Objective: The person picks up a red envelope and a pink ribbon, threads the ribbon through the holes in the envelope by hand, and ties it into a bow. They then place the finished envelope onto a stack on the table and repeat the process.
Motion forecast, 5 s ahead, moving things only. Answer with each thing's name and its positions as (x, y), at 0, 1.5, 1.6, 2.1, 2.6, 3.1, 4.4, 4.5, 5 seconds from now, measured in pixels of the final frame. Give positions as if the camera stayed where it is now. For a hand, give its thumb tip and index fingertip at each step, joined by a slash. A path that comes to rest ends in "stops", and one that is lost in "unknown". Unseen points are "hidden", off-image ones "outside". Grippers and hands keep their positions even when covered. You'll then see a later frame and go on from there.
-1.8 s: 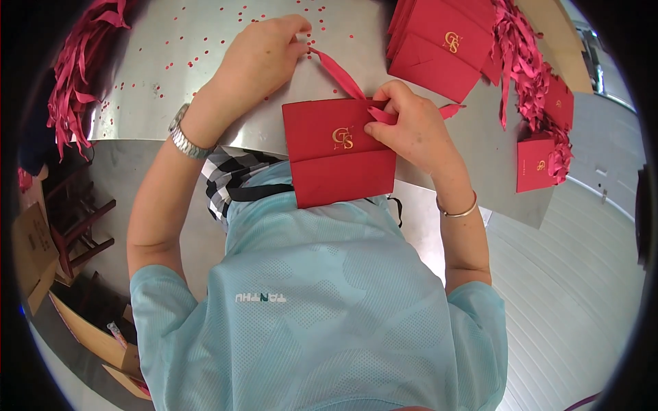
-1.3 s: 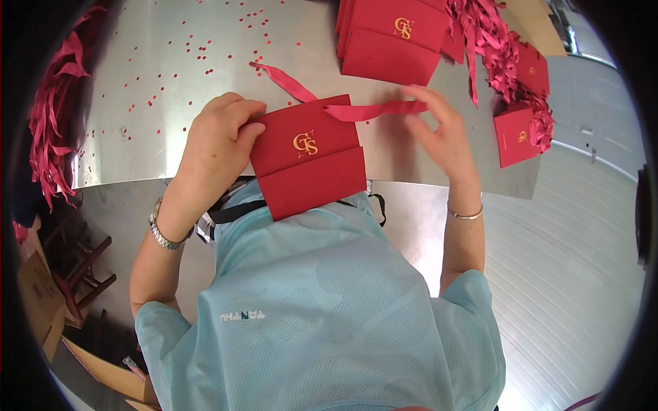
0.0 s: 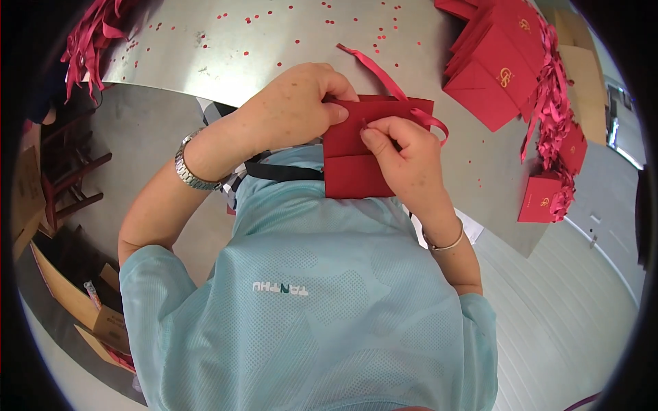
pink ribbon: (422, 116) (378, 73) (378, 72) (420, 110) (389, 81) (378, 74) (423, 95) (422, 93) (378, 67)
left hand: (335, 114)/(341, 109) (335, 106)/(349, 99) (335, 106)/(349, 98) (333, 106)/(345, 99) (330, 105)/(343, 107) (331, 103)/(349, 103) (336, 100)/(346, 106) (332, 100)/(345, 105) (338, 104)/(361, 102)
right hand: (364, 136)/(367, 134) (362, 116)/(368, 127) (361, 117)/(367, 127) (360, 132)/(368, 138) (359, 122)/(366, 128) (358, 119)/(364, 127) (359, 119)/(371, 124) (357, 118)/(369, 124) (358, 102)/(365, 113)

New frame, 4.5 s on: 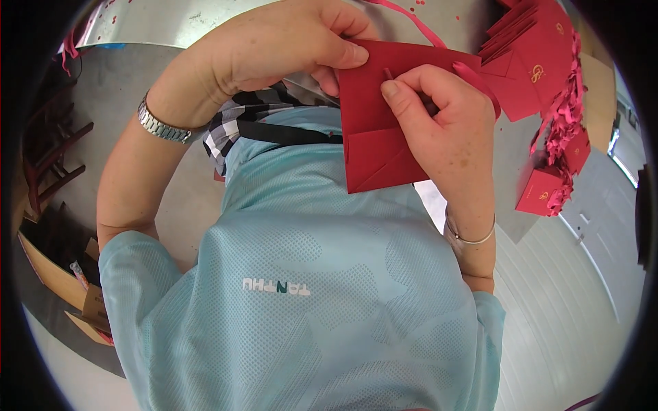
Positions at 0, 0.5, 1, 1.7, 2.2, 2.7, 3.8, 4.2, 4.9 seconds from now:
red paper gift bag with gold logo: (389, 121) (393, 117) (382, 123) (389, 125) (390, 127) (383, 134) (363, 125) (390, 88) (376, 86)
pink ribbon: (468, 74) (419, 34) (473, 87) (483, 98) (479, 88) (410, 36) (407, 34) (413, 113) (371, 46)
left hand: (357, 60)/(370, 69) (364, 67)/(390, 68) (362, 75)/(371, 77) (377, 93)/(389, 76) (375, 96)/(382, 84) (371, 96)/(389, 72) (338, 71)/(349, 66) (310, 47)/(331, 40) outside
right hand: (389, 86)/(399, 95) (391, 68)/(394, 81) (388, 113)/(399, 117) (390, 139)/(400, 128) (406, 101)/(410, 95) (398, 85)/(401, 82) (378, 101)/(400, 78) (400, 149)/(442, 135) (370, 133)/(435, 82)

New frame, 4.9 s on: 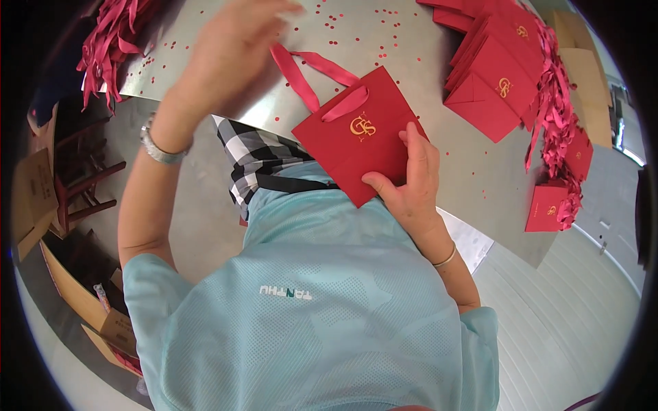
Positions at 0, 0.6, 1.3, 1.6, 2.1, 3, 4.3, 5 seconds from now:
red paper gift bag with gold logo: (362, 137) (358, 139) (390, 93) (357, 88) (373, 93) (356, 135) (354, 136) (359, 145)
pink ribbon: (345, 105) (340, 108) (338, 34) (276, 44) (335, 11) (378, 41) (371, 40) (357, 36)
pink ribbon: hidden hidden (547, 139) (522, 141) (518, 150) (480, 144) stops
left hand: (292, 25)/(292, 22) (303, 44)/(311, 37) (326, 68)/(319, 66) (284, 43)/(303, 36) (341, 54)/(333, 39) (357, 82)/(367, 78) stops
right hand: (363, 177)/(409, 123) (363, 178)/(386, 136) (528, 159)/(540, 155) (500, 174)/(506, 165) (459, 179)/(458, 168) (393, 94)/(398, 97) (383, 89)/(395, 94) (380, 89)/(389, 83)

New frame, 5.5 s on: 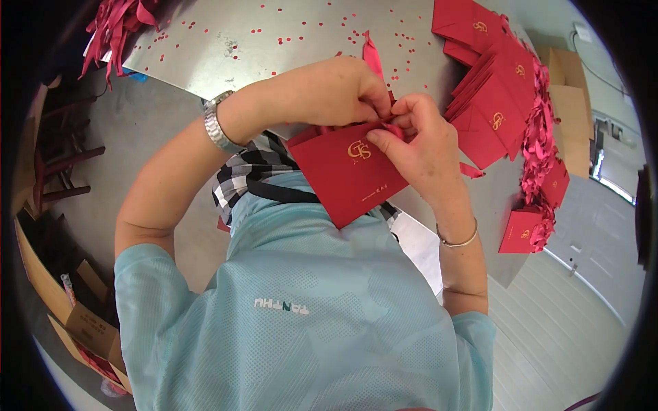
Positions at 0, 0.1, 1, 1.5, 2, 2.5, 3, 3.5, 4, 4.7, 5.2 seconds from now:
red paper gift bag with gold logo: (355, 167) (355, 168) (369, 161) (374, 170) (352, 184) (351, 182) (337, 179) (336, 179) (336, 179) (342, 177) (337, 177)
pink ribbon: (372, 58) (375, 58) (386, 73) (391, 82) (397, 87) (394, 86) (388, 80) stops
pink ribbon: (393, 130) (394, 130) (406, 141) (434, 152) (412, 147) (408, 141) (405, 132) (408, 137) (406, 137) (410, 136) (406, 134)
left hand: (363, 115)/(374, 119) (366, 114)/(376, 114) (317, 136)/(320, 118) (323, 144)/(324, 133) (326, 146)/(335, 138) (322, 146)/(332, 140) (319, 143)/(323, 138) (313, 141)/(316, 135) stops
right hand: (370, 135)/(396, 110) (376, 133)/(398, 109) (424, 177)/(432, 140) (479, 254)/(492, 196) (351, 163)/(358, 159) (356, 153)/(362, 154) (342, 143)/(354, 154) (339, 148)/(350, 157) (340, 149)/(350, 156) (341, 158)/(350, 161) (338, 149)/(351, 157)

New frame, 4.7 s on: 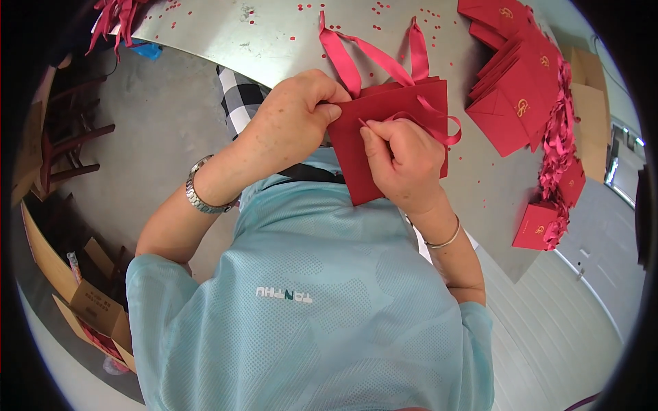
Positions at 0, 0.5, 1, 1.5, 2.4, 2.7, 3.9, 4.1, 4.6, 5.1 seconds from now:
red paper gift bag with gold logo: (362, 150) (356, 150) (357, 150) (358, 155) (383, 130) (383, 130) (405, 116) (524, 172) (522, 220) (531, 230)
pink ribbon: (418, 52) (416, 51) (409, 49) (409, 51) (400, 49) (401, 47) (440, 46) (547, 117) hidden hidden
pink ribbon: (436, 112) (431, 109) (426, 106) (428, 118) (378, 102) (368, 103) (405, 95) (532, 171) hidden hidden
left hand: (331, 109)/(337, 104) (331, 112)/(337, 107) (334, 112)/(339, 108) (339, 113)/(355, 114) (325, 40)/(353, 31) (369, 57)/(379, 55) (352, 113)/(353, 93) (407, 133)/(409, 107) (373, 110)/(378, 105) (387, 111)/(392, 109)
right hand: (362, 129)/(372, 133) (359, 120)/(373, 129) (352, 122)/(368, 124) (353, 129)/(367, 129) (348, 152)/(353, 141) (350, 151)/(354, 143) (451, 142)/(469, 120) (528, 208)/(535, 203) (519, 233)/(518, 249) (508, 152)/(524, 150)

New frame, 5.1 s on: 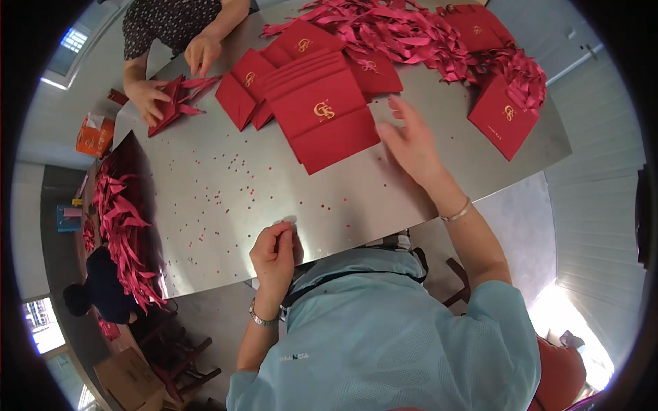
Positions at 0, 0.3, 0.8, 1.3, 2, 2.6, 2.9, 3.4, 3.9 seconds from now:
red paper gift bag with gold logo: (327, 123) (335, 123) (311, 201) (309, 223) (301, 237) (299, 239) stops
pink ribbon: hidden hidden hidden (360, 85) (354, 168) (352, 164) (351, 159) (350, 155) (347, 160)
left hand: (286, 231)/(288, 225) (282, 224)/(282, 215) (288, 188)/(276, 171) (282, 213)/(272, 200) (292, 217)/(295, 205) (298, 209)/(305, 201) stops
right hand: (384, 128)/(396, 101) (364, 133)/(377, 110) (359, 148)/(358, 131) (378, 123)/(371, 110) (313, 210)/(312, 205) (308, 202)/(314, 197) (307, 203)/(320, 201) (316, 205)/(329, 205) (309, 205)/(321, 203)

